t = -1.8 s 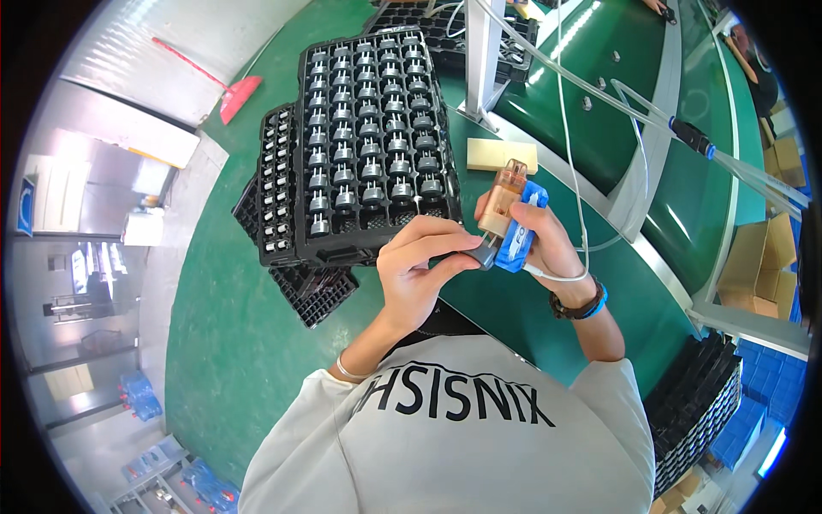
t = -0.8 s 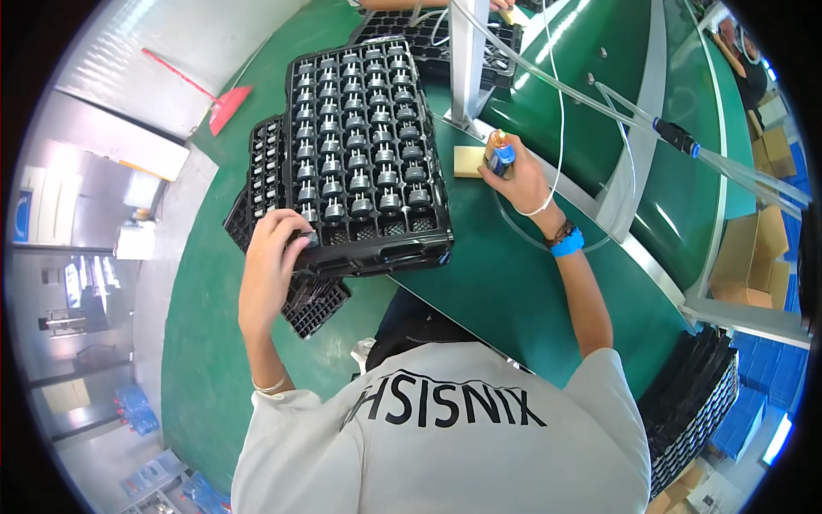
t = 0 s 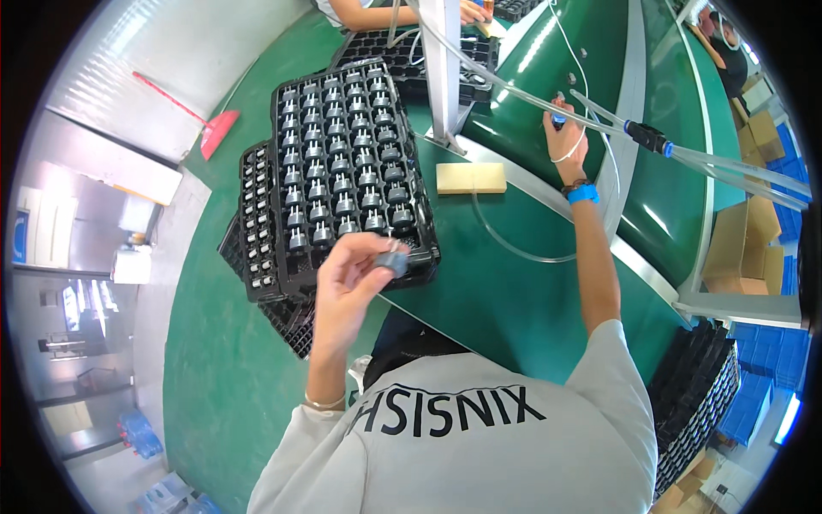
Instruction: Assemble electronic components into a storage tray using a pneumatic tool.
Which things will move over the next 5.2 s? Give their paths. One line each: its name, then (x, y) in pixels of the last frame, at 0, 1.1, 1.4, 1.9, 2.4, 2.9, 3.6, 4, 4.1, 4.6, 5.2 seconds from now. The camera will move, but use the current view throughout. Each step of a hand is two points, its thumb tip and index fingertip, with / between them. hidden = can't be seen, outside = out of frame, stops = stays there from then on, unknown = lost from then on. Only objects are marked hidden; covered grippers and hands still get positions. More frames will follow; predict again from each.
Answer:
blue and amber pneumatic tool: (559, 116) (500, 166) (483, 163) (479, 163) (559, 115) (471, 220) (487, 162) (484, 166) (482, 165) (554, 119) (482, 203)
gray two-pin component: (393, 261) hidden hidden hidden hidden (541, 114) stops
gray two-pin component: (374, 222) (375, 221) (374, 223) (372, 241) (383, 260) (442, 262) hidden hidden hidden hidden (543, 94)
gray two-pin component: (347, 227) (347, 227) (347, 227) (347, 227) (347, 227) (347, 227) (344, 230) (350, 236) (351, 242) (389, 255) (454, 255)
left hand: (392, 270)/(385, 242) (380, 232)/(380, 214) (373, 229)/(375, 215) (363, 245)/(367, 226) (381, 268)/(371, 243) (440, 269)/(437, 247) (348, 237)/(347, 222) (344, 241)/(344, 225) (347, 245)/(349, 229) (390, 263)/(381, 242) (452, 263)/(448, 236)
right hand: (548, 113)/(557, 106) (490, 168)/(495, 149) (470, 175)/(483, 150) (463, 177)/(481, 149) (545, 113)/(558, 102) (474, 200)/(444, 201) (475, 172)/(483, 156) (463, 180)/(484, 145) (464, 176)/(482, 148) (549, 114)/(559, 110) (483, 183)/(450, 187)

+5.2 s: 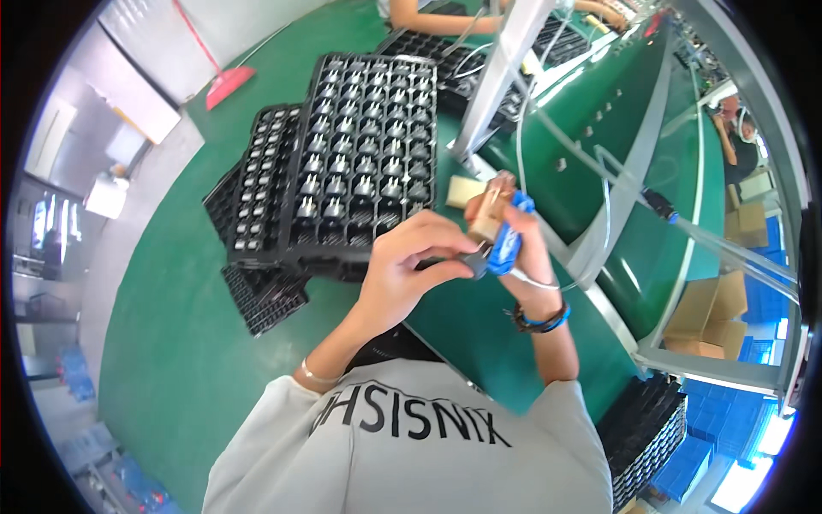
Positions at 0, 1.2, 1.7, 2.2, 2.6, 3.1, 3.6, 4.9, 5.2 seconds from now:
blue and amber pneumatic tool: (501, 224) (489, 188) (559, 164) (481, 228) (478, 233) (473, 231) (469, 239) (550, 165) (565, 161)
gray two-pin component: (474, 263) hidden hidden (569, 163) (569, 163) (569, 163) (569, 163) hidden hidden
gray two-pin component: (334, 211) (332, 214) (370, 236) (449, 255) (450, 263) (442, 266) (441, 269) hidden hidden
gray two-pin component: (307, 209) (307, 209) (307, 209) (307, 209) (307, 209) (307, 209) (307, 209) (326, 228) (386, 246)
left hand: (463, 271)/(467, 245) (321, 218)/(325, 202) (363, 245)/(358, 219) (444, 266)/(448, 242) (441, 272)/(448, 253) (434, 271)/(440, 251) (437, 279)/(436, 258) (318, 234)/(318, 211) (382, 256)/(380, 229)
right hand: (510, 206)/(472, 202) (472, 198)/(497, 172) (551, 158)/(563, 152) (495, 206)/(462, 203) (486, 212)/(453, 213) (478, 213)/(450, 212) (471, 226)/(445, 219) (536, 161)/(545, 157) (556, 155)/(567, 151)

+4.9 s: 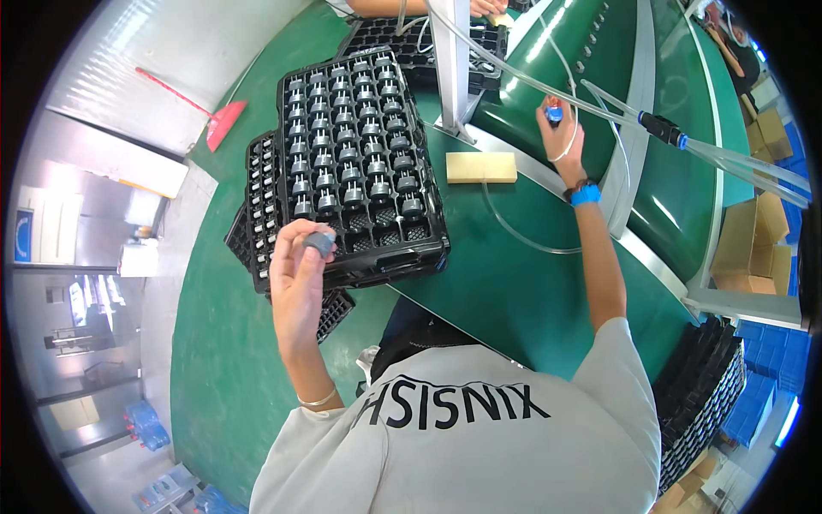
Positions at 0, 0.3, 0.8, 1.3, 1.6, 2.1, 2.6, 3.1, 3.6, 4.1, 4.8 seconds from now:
blue and amber pneumatic tool: (554, 112) (569, 104) (482, 209) (506, 154) (493, 154) (524, 129) (565, 110) (486, 212) (502, 153) (492, 156) (564, 107)
gray two-pin component: (320, 243) (383, 245) (454, 246) hidden hidden hidden hidden (554, 104) (554, 104) hidden hidden
gray two-pin component: (411, 207) (411, 207) (411, 208) (410, 209) (410, 203) (382, 229) (403, 244) (461, 249) hidden hidden hidden
gray two-pin component: (407, 184) (407, 184) (407, 184) (407, 184) (407, 184) (407, 184) (407, 184) (407, 184) (406, 180) (413, 183) (404, 224)
left hand: (315, 249)/(311, 227) (381, 256)/(373, 229) (448, 258)/(448, 235) (413, 215)/(412, 198) (414, 208)/(413, 196) (377, 231)/(379, 208) (403, 252)/(394, 224) (460, 264)/(453, 237) (408, 194)/(410, 173) (404, 194)/(408, 178) (405, 232)/(398, 204)
right hand: (537, 112)/(546, 105) (557, 100)/(568, 93) (484, 188)/(452, 191) (499, 154)/(499, 136) (479, 168)/(496, 135) (508, 128)/(520, 117) (551, 105)/(560, 95) (489, 192)/(456, 198) (493, 157)/(501, 137) (472, 178)/(492, 135) (550, 103)/(561, 97)

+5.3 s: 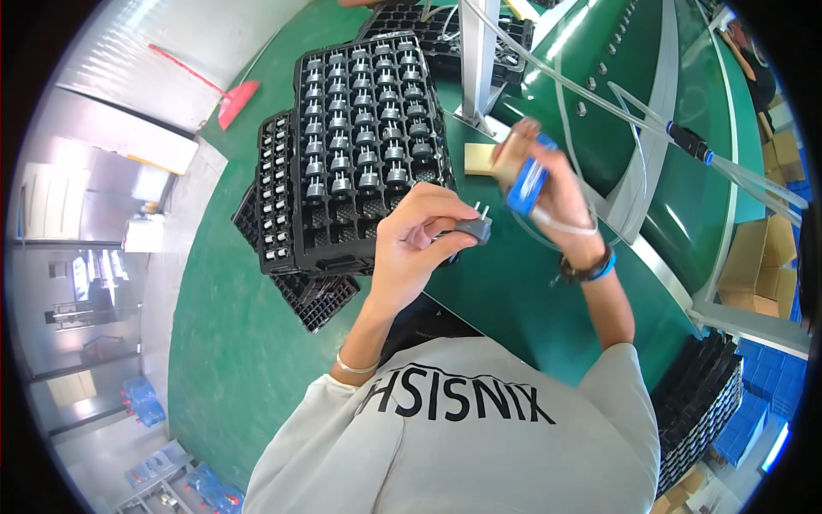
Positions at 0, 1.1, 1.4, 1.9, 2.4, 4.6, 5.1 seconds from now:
blue and amber pneumatic tool: (523, 167) (517, 150) (527, 140) (591, 109) (506, 189) (518, 193) (500, 213)
gray two-pin component: (475, 229) hidden hidden hidden (582, 92) (582, 92) hidden
gray two-pin component: (397, 175) (400, 170) (405, 199) (418, 223) (477, 224) (564, 101) (564, 101)
gray two-pin component: (369, 180) (369, 180) (369, 180) (369, 180) (369, 180) (485, 233) (471, 247)
left hand: (471, 241)/(470, 213) (391, 180)/(391, 165) (394, 201)/(399, 182) (411, 229)/(409, 207) (471, 236)/(469, 210) (477, 246)/(477, 216) (464, 258)/(465, 235)
right hand: (536, 142)/(511, 135) (502, 164)/(521, 128) (505, 144)/(522, 122) (580, 102)/(589, 97) (511, 167)/(475, 172) (526, 167)/(500, 164) (499, 193)/(476, 199)

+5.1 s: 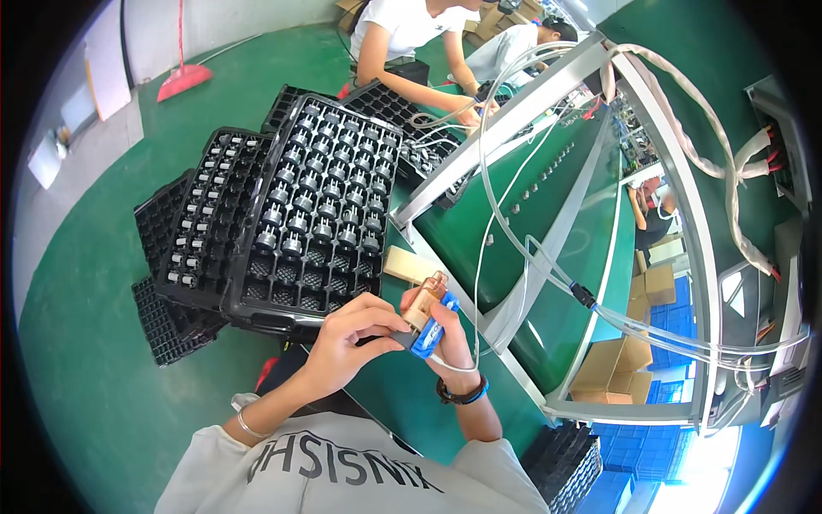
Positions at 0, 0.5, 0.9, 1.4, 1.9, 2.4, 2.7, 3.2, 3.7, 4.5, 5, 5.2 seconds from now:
blue and amber pneumatic tool: (430, 316) (429, 313) (455, 272) (427, 265) (425, 259) (498, 235) (501, 238) (612, 403) (541, 435) (437, 314) (430, 305) (440, 265)
gray two-pin component: (292, 244) (292, 244) (293, 243) (295, 241) (416, 374) hidden hidden hidden hidden (408, 340) (405, 320) hidden
left hand: (396, 347)/(404, 329) (399, 345)/(400, 314) (331, 279)/(334, 263) (289, 244)/(292, 232) (401, 362)/(401, 362) outside/(313, 487) outside/(338, 341) (323, 435)/(234, 286) (374, 336)/(321, 250) (402, 355)/(405, 327) (388, 326)/(386, 296) (279, 250)/(291, 231)
right hand: (437, 302)/(408, 299) (441, 298)/(409, 293) (448, 269)/(448, 260) (404, 274)/(432, 248) (404, 268)/(432, 244) (487, 231)/(502, 225) (492, 236)/(509, 226) (612, 427)/(595, 460) (602, 408)/(593, 436) (449, 299)/(418, 291) (439, 290)/(423, 278) (435, 263)/(441, 247)

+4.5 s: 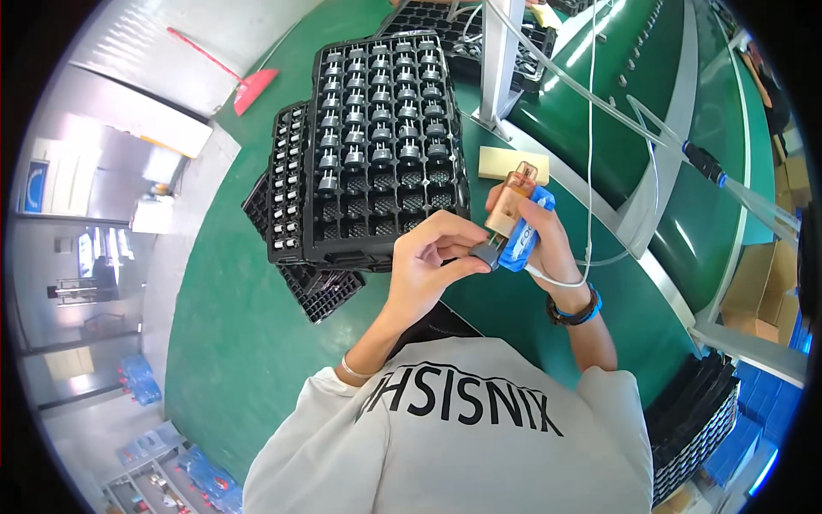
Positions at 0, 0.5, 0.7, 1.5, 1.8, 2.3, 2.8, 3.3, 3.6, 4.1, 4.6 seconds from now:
blue and amber pneumatic tool: (520, 217) (526, 208) (543, 159) (527, 157) (526, 156) (501, 191) (524, 201) (544, 155) (527, 157) stops
gray two-pin component: (485, 254) (495, 230) hidden hidden hidden hidden hidden (492, 203) stops
gray two-pin component: (326, 182) (326, 182) (326, 182) (332, 208) (381, 236) (468, 242) (495, 236) hidden hidden hidden hidden
gray two-pin component: (327, 159) (327, 159) (327, 159) (327, 159) (327, 159) (327, 159) (327, 159) (327, 161) (327, 161) (328, 162) (353, 190)
left hand: (486, 272)/(483, 239) (462, 240)/(447, 207) (339, 193)/(341, 173) (325, 215)/(325, 195) (370, 240)/(376, 220) (464, 253)/(462, 222) (491, 248)/(491, 222) (357, 175)/(355, 152) (325, 169)/(327, 155) (322, 166)/(322, 151) (343, 191)/(347, 172)
right hand: (526, 196)/(495, 193) (529, 187)/(514, 177) (534, 157)/(538, 138) (511, 165)/(527, 144) (512, 160)/(526, 143) (493, 203)/(495, 181) (532, 178)/(498, 181) (532, 158)/(534, 146) (515, 167)/(528, 146) (508, 167)/(528, 142) (514, 158)/(527, 146)

